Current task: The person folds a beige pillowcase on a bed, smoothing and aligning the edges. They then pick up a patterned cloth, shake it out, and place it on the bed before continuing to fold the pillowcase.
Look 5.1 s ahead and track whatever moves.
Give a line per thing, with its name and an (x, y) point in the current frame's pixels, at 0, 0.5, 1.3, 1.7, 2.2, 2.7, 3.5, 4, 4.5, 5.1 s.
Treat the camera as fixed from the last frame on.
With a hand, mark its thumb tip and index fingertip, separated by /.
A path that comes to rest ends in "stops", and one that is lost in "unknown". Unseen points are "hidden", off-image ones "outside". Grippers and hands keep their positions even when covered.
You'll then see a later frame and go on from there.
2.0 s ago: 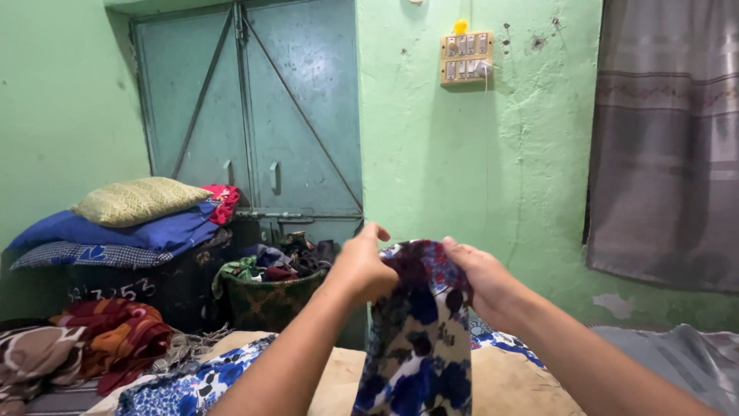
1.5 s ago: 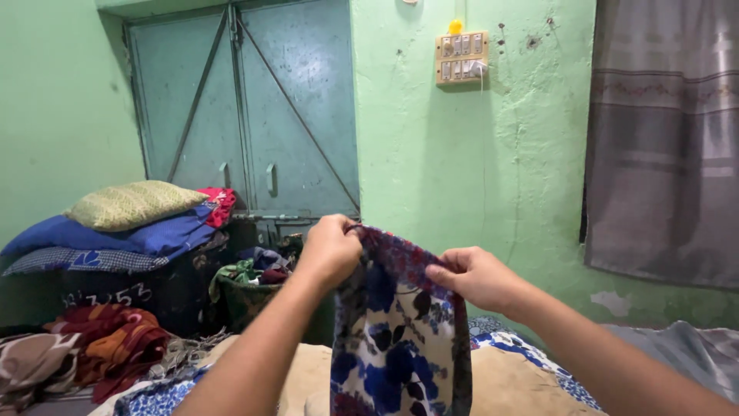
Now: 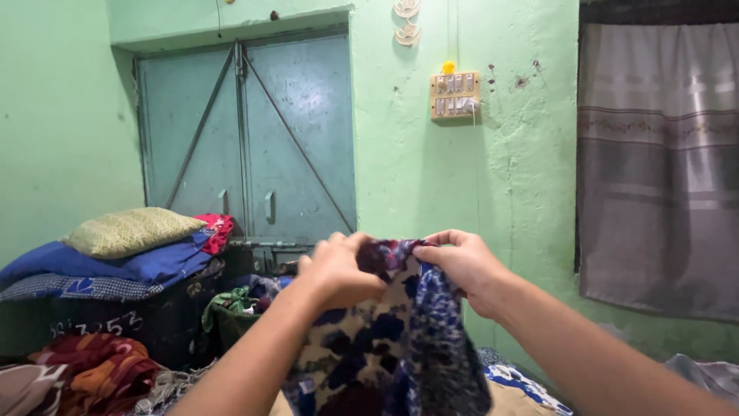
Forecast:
blue floral patchwork pillowcase: (387, 341) (377, 337) (401, 340) (402, 346) (365, 289) (376, 290) (392, 286) (423, 287) (416, 351) outside
left hand: (379, 286)/(371, 250) (325, 226)/(318, 233) (364, 260)/(385, 281) (361, 267)/(380, 286) (361, 260)/(293, 210) (304, 279)/(273, 256) (234, 231)/(221, 224) (267, 221)/(301, 240) (362, 308)/(344, 302) outside
right hand: (414, 253)/(418, 250) (424, 309)/(425, 316) (416, 276)/(414, 290) (400, 285)/(407, 294) (451, 179)/(445, 192) (517, 190)/(512, 199) (561, 198)/(558, 204) (489, 198)/(525, 164) (466, 312)/(481, 282) outside

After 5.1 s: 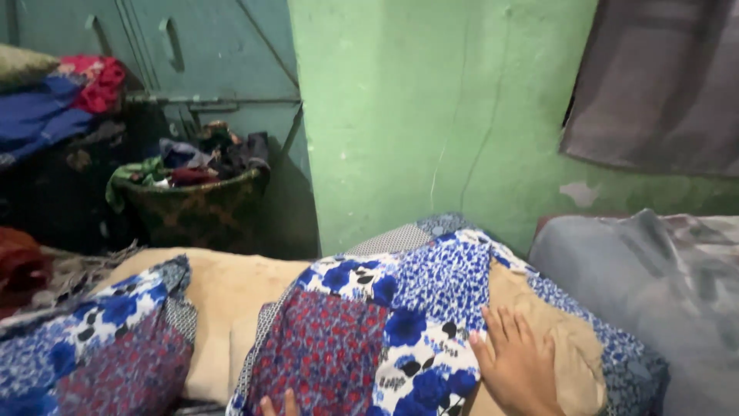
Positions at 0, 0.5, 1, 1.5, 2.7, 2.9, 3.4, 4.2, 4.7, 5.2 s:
blue floral patchwork pillowcase: (369, 329) (358, 341) (361, 306) (359, 280) (373, 295) (391, 312) (473, 249) outside outside outside
beige pillow: (543, 358) (543, 358) (543, 358) (543, 358) (424, 401) (431, 402) (465, 373) (403, 385) (403, 385) (379, 386)
left hand: (330, 395)/(293, 372) outside/(390, 367) (435, 352)/(384, 301) (413, 314)/(382, 279) (425, 327)/(384, 312) (430, 357)/(385, 324) (495, 310)/(443, 239) outside (320, 328)/(287, 323) (347, 355)/(307, 319)
right hand: (475, 341)/(488, 307) (470, 331)/(485, 304) (437, 295)/(456, 264) (417, 269)/(438, 251) (427, 277)/(459, 273) (439, 289)/(482, 287) (568, 236)/(542, 291) (374, 266)/(399, 231) (370, 306)/(389, 270) (378, 324)/(417, 291)

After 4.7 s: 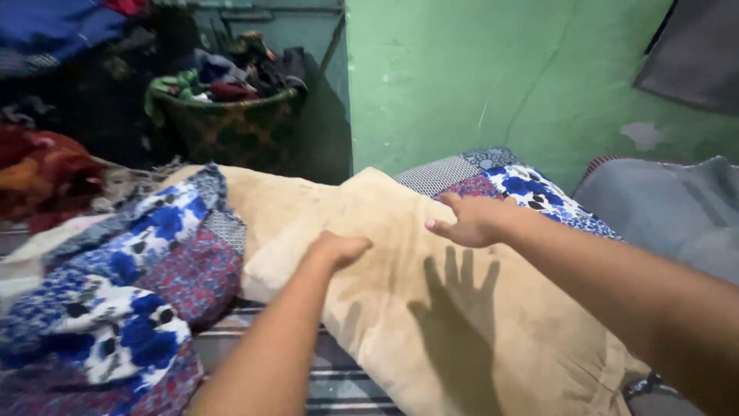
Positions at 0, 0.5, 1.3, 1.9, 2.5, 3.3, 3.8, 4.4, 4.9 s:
beige pillow: (439, 300) (426, 299) (421, 335) (384, 358) (369, 333) (379, 332) (375, 333) (372, 329) (362, 335)
left hand: (368, 245)/(334, 239) (397, 270)/(357, 235) (338, 198)/(327, 205) (374, 303)/(335, 274) (380, 310)/(330, 268) (371, 329)/(334, 279) (381, 325)/(335, 277) (378, 308)/(332, 273) (379, 307)/(331, 272)
right hand: (428, 225)/(444, 193) (426, 245)/(465, 218) (442, 241)/(484, 251) (379, 287)/(389, 256) (314, 265)/(330, 236) (280, 280)/(306, 232) (293, 266)/(311, 230) (299, 263)/(326, 242) (301, 262)/(329, 243)

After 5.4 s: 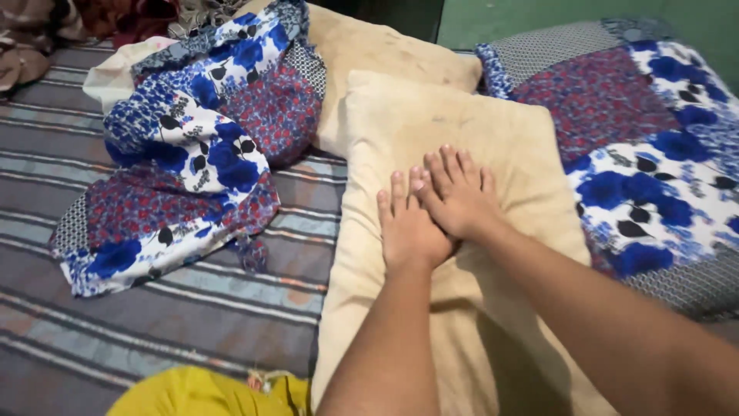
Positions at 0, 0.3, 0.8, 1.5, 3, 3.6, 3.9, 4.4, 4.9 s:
beige pillow: (450, 248) (446, 263) (444, 258) (431, 246) (435, 239) (449, 284) (470, 297) (466, 298) (435, 302)
left hand: (462, 218)/(426, 170) (447, 238)/(420, 196) (458, 224)/(414, 190) (546, 208)/(509, 167) (526, 162)/(518, 162) (538, 270)/(521, 241) (498, 232)/(482, 221) (444, 159)/(404, 154) (413, 182)/(391, 177)
right hand: (418, 188)/(433, 154) (439, 235)/(447, 191) (499, 205)/(484, 182) (526, 192)/(542, 165) (558, 229)/(548, 219) (477, 196)/(514, 97) (501, 209)/(521, 176) (515, 287)/(531, 249) (461, 71)/(515, 1)

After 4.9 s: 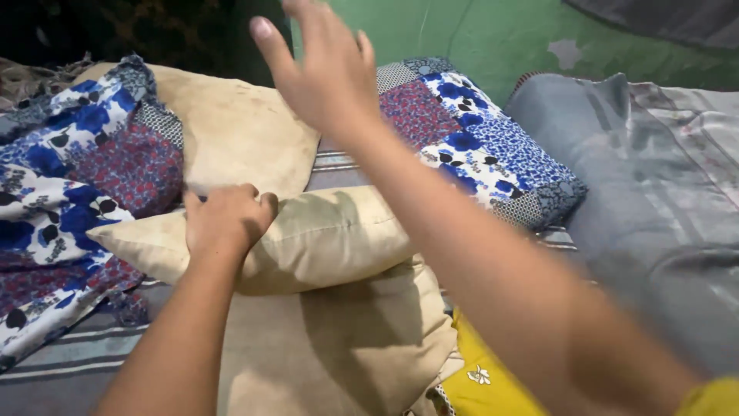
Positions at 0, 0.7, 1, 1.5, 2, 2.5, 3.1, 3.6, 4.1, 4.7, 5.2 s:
beige pillow: (312, 289) (306, 304) (304, 298) (305, 293) (309, 291) (348, 272) (343, 271) (333, 278) (321, 285) (320, 272) (308, 274)
left hand: (266, 194)/(252, 196) (261, 210)/(252, 218) (262, 206)/(254, 216) (257, 202)/(249, 211) (187, 217)/(142, 241) (180, 238)/(163, 277) (172, 253)/(173, 285) (174, 245)/(167, 277) (185, 240)/(157, 261) (327, 168)/(324, 179) (370, 197)/(329, 183)
right hand: (265, 104)/(296, 53) outside/(226, 37) (303, 155)/(308, 202) (279, 174)/(272, 187) (280, 175)/(281, 190) outside/(56, 99) (44, 57)/(77, 173) (142, 97)/(175, 174) (283, 168)/(303, 214) (326, 32)/(331, 94) (401, 77)/(403, 130)

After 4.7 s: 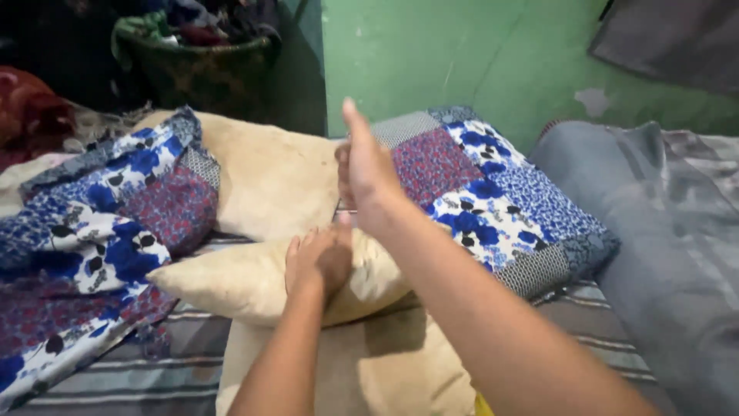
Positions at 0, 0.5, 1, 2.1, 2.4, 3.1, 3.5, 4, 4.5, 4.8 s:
beige pillow: (335, 318) (323, 319) (323, 324) (314, 328) (316, 340) (348, 345) (296, 201) (340, 264) stops
left hand: (346, 220)/(344, 228) (386, 250)/(348, 233) (387, 262)/(347, 236) (340, 235)/(297, 235) (300, 256)/(248, 249) (258, 263)/(204, 267) (177, 22)/(52, 15) (325, 119)/(263, 97) (326, 308)/(293, 265) (335, 314)/(298, 263)
right hand: (351, 103)/(352, 157) (419, 140)/(419, 188) (407, 200)/(408, 226) (369, 315)/(417, 311) (382, 283)/(422, 314) (412, 271)/(407, 289) (508, 101)/(479, 135) (419, 149)/(465, 126) (360, 185)/(382, 175) (315, 224)/(345, 174)

